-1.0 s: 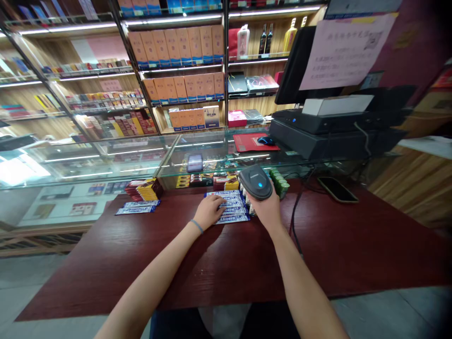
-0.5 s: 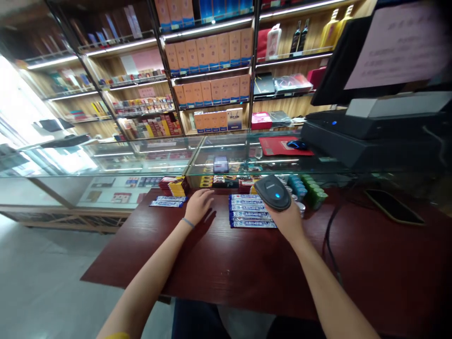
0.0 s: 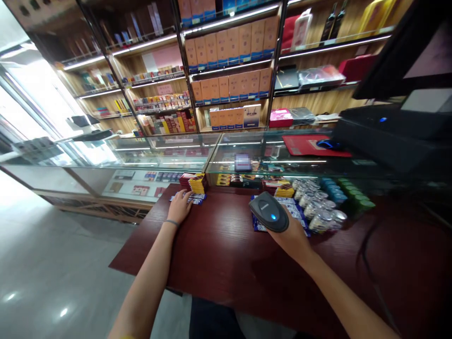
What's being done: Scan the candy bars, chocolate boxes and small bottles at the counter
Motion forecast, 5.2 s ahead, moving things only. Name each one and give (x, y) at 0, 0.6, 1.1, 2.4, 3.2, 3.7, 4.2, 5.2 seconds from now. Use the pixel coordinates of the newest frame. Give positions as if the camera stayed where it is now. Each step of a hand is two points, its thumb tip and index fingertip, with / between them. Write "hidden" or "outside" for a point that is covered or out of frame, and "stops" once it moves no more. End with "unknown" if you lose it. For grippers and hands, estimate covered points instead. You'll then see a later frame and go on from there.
gray handheld barcode scanner: (270, 212) (263, 221) (263, 220) (285, 203) (343, 191) (339, 192) (314, 186) (271, 212)
blue and white candy bar: (196, 202) (193, 204) (209, 198) (221, 196) (286, 201) (285, 200) (274, 200) (274, 200)
blue and white candy bar: (196, 196) (196, 196) (196, 196) (196, 196) (196, 196) (196, 196) (196, 196) (206, 195)
left hand: (192, 200)/(193, 193) (189, 206)/(195, 202) (208, 199)/(210, 200) (218, 200)/(219, 194) (267, 202)/(275, 199) (270, 202)/(276, 198) (207, 192)/(210, 186) (201, 197)/(203, 198)
right hand: (267, 220)/(268, 208) (263, 229)/(260, 215) (263, 228)/(264, 213) (284, 216)/(290, 204) (330, 201)/(340, 193) (326, 201)/(337, 191) (303, 195)/(312, 181) (268, 222)/(267, 208)

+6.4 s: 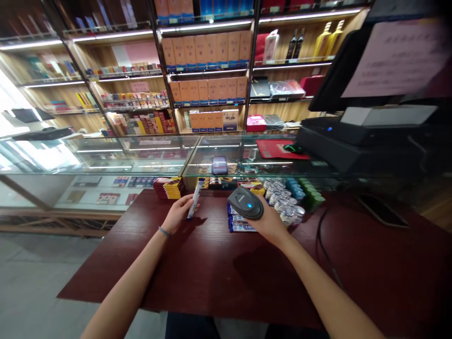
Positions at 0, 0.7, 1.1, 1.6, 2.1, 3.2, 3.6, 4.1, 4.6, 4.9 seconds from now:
gray handheld barcode scanner: (246, 202) (299, 181) (298, 181) (289, 184) (251, 196) (241, 210) (231, 216) (232, 213) (281, 184) (308, 179)
blue and white candy bar: (195, 199) (257, 201) (260, 201) (253, 200) hidden hidden hidden hidden hidden hidden
red and yellow chocolate box: (172, 182) (172, 182) (172, 182) (172, 182) (173, 182) (183, 187) (192, 194) (192, 193) (218, 187) (253, 184)
left hand: (194, 200)/(196, 196) (244, 208)/(250, 205) (248, 210)/(252, 207) (225, 199)/(230, 196) (176, 191)/(178, 181) (180, 190)/(177, 187) (192, 197)/(189, 193) (194, 197)/(189, 193) (215, 188)/(214, 184) (243, 188)/(246, 185)
right hand: (244, 216)/(246, 201) (288, 191)/(292, 181) (288, 192)/(293, 179) (277, 194)/(282, 184) (242, 207)/(246, 192) (235, 219)/(236, 204) (232, 227)/(231, 213) (235, 225)/(235, 212) (272, 194)/(277, 185) (294, 188)/(298, 183)

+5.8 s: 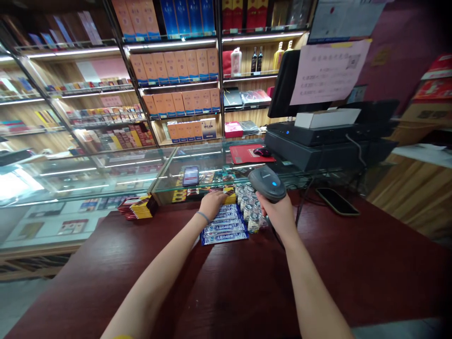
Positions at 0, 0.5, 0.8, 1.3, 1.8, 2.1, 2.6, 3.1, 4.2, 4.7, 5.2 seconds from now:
gray handheld barcode scanner: (268, 183) (235, 196) (216, 204) (199, 219) (206, 217) (205, 219) (200, 228) (211, 210) (265, 182) (264, 181) (236, 197)
red and yellow chocolate box: (141, 202) (141, 202) (141, 202) (139, 202) (141, 204) (162, 208) (160, 209) (167, 205) (227, 190) stops
left hand: (221, 200)/(229, 196) (181, 199)/(188, 191) (147, 208)/(152, 197) (138, 213)/(146, 201) (138, 209)/(135, 203) (159, 211)/(156, 209) (160, 214)/(156, 212) (169, 212)/(163, 207) (223, 197)/(228, 194) (220, 196)/(225, 190) (166, 203)/(166, 192)

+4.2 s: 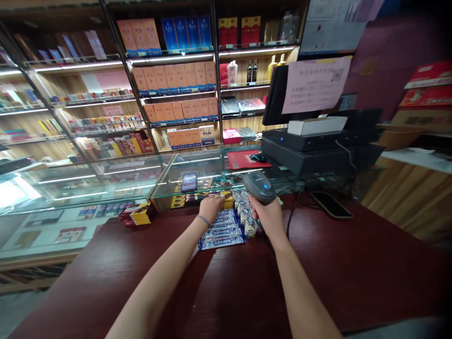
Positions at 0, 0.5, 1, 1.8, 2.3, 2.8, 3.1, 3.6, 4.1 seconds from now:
gray handheld barcode scanner: (259, 186) (258, 186) (232, 202) (195, 223) (203, 218) (200, 224) (198, 230) (208, 215) (242, 192)
red and yellow chocolate box: (139, 210) (139, 210) (139, 210) (140, 211) (138, 208) (164, 213) (164, 214) (171, 213) (211, 196)
left hand: (220, 203)/(225, 199) (218, 202)/(222, 196) (165, 209)/(165, 198) (142, 221)/(148, 210) (139, 214)/(141, 205) (160, 218)/(155, 217) (161, 219)/(154, 217) (171, 217)/(162, 212) (206, 201)/(207, 197)

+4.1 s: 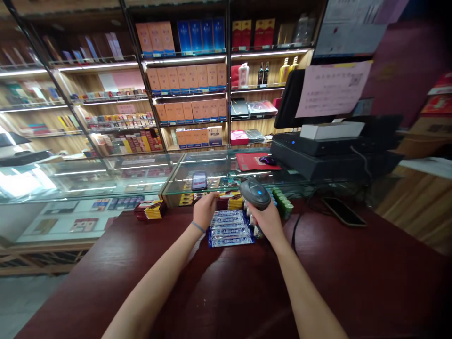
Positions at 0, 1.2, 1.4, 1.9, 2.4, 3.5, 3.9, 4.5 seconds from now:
gray handheld barcode scanner: (255, 193) (258, 193) (241, 199) (208, 218) (208, 220) (210, 225) (213, 219) (252, 194)
red and yellow chocolate box: (153, 204) (153, 204) (153, 204) (153, 204) (156, 206) (176, 210) (177, 210) (215, 190)
left hand: (218, 200)/(219, 196) (222, 198)/(222, 192) (194, 199)/(193, 193) (160, 217)/(159, 206) (155, 216)/(161, 209) (174, 216)/(168, 215) (176, 214)/(170, 213) (213, 197)/(210, 193)
right hand: (249, 200)/(254, 196) (247, 201)/(252, 203) (232, 208)/(236, 205) (204, 230)/(205, 218) (205, 234)/(206, 216) (210, 238)/(211, 222) (213, 232)/(215, 219) (244, 202)/(249, 196)

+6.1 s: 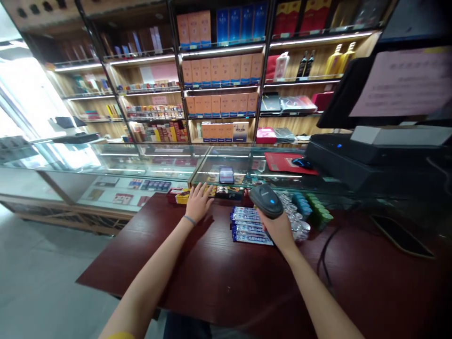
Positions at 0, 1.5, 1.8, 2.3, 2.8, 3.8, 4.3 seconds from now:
gray handheld barcode scanner: (267, 200) (239, 218) (235, 225) (251, 210) (296, 197) (316, 196) (282, 199)
red and yellow chocolate box: (182, 195) (199, 199) (200, 199) (202, 197) (236, 184) (270, 193) hidden
left hand: (215, 200)/(213, 188) (195, 200)/(191, 198) (195, 201)/(191, 197) (199, 201)/(194, 194) (233, 184)/(232, 177) (268, 203)/(278, 197) (221, 199)/(222, 186)
right hand: (257, 208)/(258, 206) (237, 228)/(240, 214) (236, 235)/(236, 221) (248, 221)/(251, 211) (286, 203)/(291, 200) (303, 201)/(304, 199) (270, 208)/(273, 215)

